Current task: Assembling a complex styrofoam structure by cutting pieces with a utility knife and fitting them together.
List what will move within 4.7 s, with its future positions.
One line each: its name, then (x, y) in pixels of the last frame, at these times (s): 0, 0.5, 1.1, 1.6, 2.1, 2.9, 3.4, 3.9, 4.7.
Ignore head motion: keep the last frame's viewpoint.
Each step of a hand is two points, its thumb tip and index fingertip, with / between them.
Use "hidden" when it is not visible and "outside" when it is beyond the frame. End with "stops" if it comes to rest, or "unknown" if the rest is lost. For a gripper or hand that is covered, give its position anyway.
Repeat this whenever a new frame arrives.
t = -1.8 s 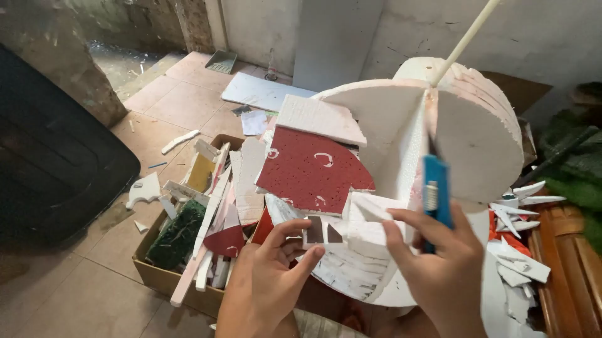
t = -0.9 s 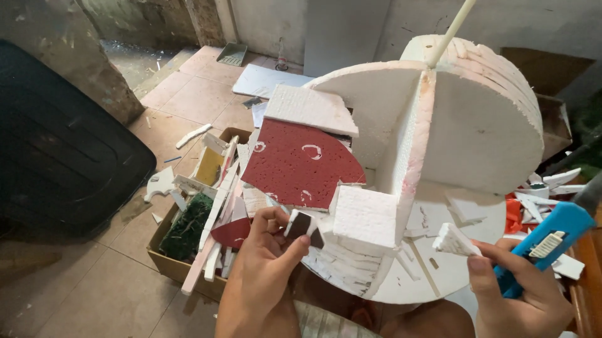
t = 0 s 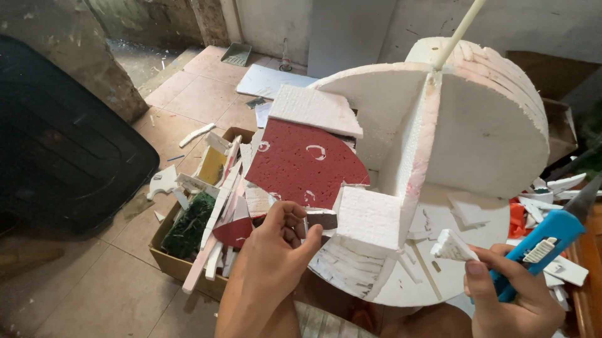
blue utility knife: (541, 248) (532, 247) (531, 251) (529, 254) (544, 262) (512, 262) (529, 275) (544, 287) (522, 303)
small white foam window piece with brown panels: (320, 221) (316, 223) (318, 228) (318, 229) (319, 229) (314, 221) (310, 218) (309, 237) (314, 242)
small triangular white foam piece with brown panels: (452, 248) (448, 249) (448, 252) (447, 255) (472, 251) (458, 259) (470, 269) (480, 277) (435, 296)
left hand: (317, 232)/(306, 219) (321, 242)/(318, 205) (310, 243)/(326, 205) (311, 245)/(317, 226) (329, 253)/(314, 226) (320, 240)/(318, 223) (316, 234)/(318, 229) (310, 248)/(314, 247) (348, 321)/(349, 313)
right hand: (467, 263)/(472, 263) (463, 264)/(469, 262) (464, 267)/(469, 265) (462, 270)/(466, 270) (484, 270)/(493, 271) (466, 272)/(472, 277) unknown

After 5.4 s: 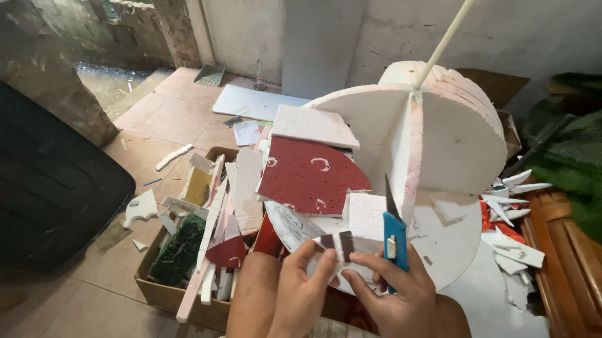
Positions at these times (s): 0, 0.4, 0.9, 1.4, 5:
blue utility knife: (394, 239) (453, 246) (456, 250) (458, 253) hidden
small white foam window piece with brown panels: (336, 245) (327, 231) (333, 229) (335, 228) (326, 227)
small triangular white foam piece with brown panels: (417, 263) (408, 254) (409, 259) (410, 259) hidden
left hand: (332, 256)/(339, 255) (319, 235)/(323, 251) (325, 233)/(333, 262) (328, 233)/(333, 272) (254, 268)/(251, 266)
right hand: (346, 278)/(356, 259) (393, 276)/(403, 265) (406, 276)/(410, 271) (414, 276)/(416, 271) unknown

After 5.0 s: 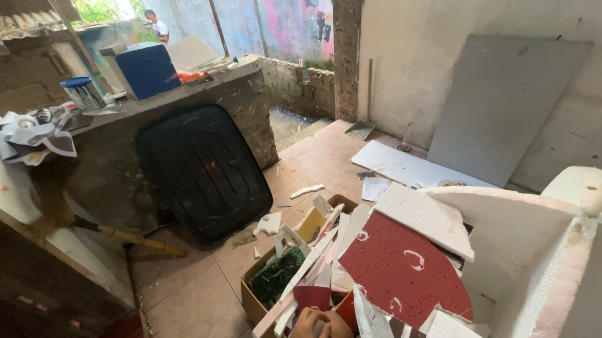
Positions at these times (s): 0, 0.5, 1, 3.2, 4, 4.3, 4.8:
left hand: (329, 327)/(327, 323) (324, 323)/(322, 318) (318, 327)/(315, 318) outside outside outside outside

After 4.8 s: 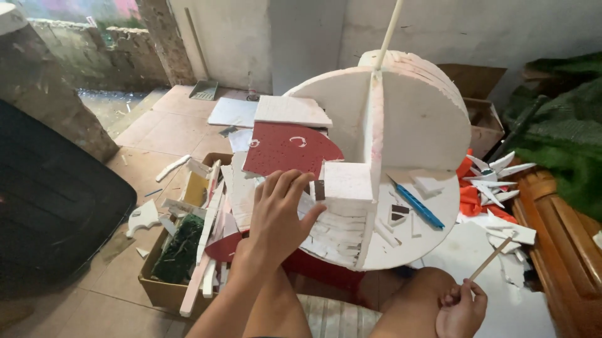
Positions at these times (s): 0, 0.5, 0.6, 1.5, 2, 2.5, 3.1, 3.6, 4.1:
thin yellowish glue stick: (490, 258) (486, 257) (485, 257) (484, 256) (487, 257) (508, 39) outside outside outside
left hand: (322, 206)/(312, 176) (320, 212)/(321, 184) (323, 210)/(320, 183) (269, 229)/(250, 203) (269, 265)/(253, 247) (313, 207)/(296, 179) (318, 201)/(309, 172) (318, 204)/(310, 176) (314, 205)/(306, 179)
right hand: (468, 285)/(468, 282) (466, 282)/(467, 279) (464, 282)/(466, 279) (461, 282)/(464, 277) (465, 283)/(467, 281) (518, 97)/(530, 77) outside outside outside

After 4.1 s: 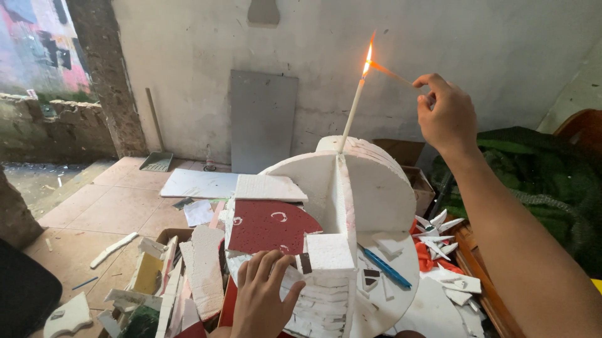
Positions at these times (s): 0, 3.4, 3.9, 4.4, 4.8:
thin yellowish glue stick: (397, 77) (391, 72) (391, 73) (405, 77) (409, 212)
right hand: (426, 102)/(420, 88) (422, 91)/(413, 86) (419, 92)/(412, 86) (439, 117)/(432, 104) (428, 250)/(420, 238)

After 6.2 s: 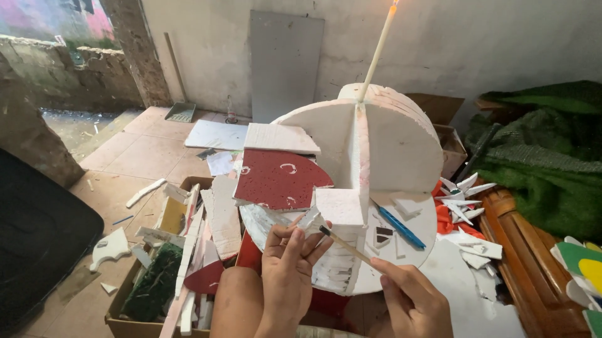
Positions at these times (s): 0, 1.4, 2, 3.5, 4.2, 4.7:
small white foam window piece with brown panels: (311, 223) (317, 222) (335, 239) (338, 250) (331, 240) (324, 240)
thin yellowish glue stick: (350, 249) (360, 236) (376, 226) (401, 216) (380, 248) (394, 253)
left hand: (298, 235)/(292, 234) (304, 237)/(299, 236) (318, 248)/(313, 249) (324, 261)/(328, 232) (313, 251)/(318, 227) (308, 252)/(310, 228)
right hand: (383, 284)/(371, 266) (410, 266)/(392, 241) (425, 236)/(407, 216) (460, 238)/(437, 218) (442, 264)/(416, 253) (463, 264)/(436, 257)

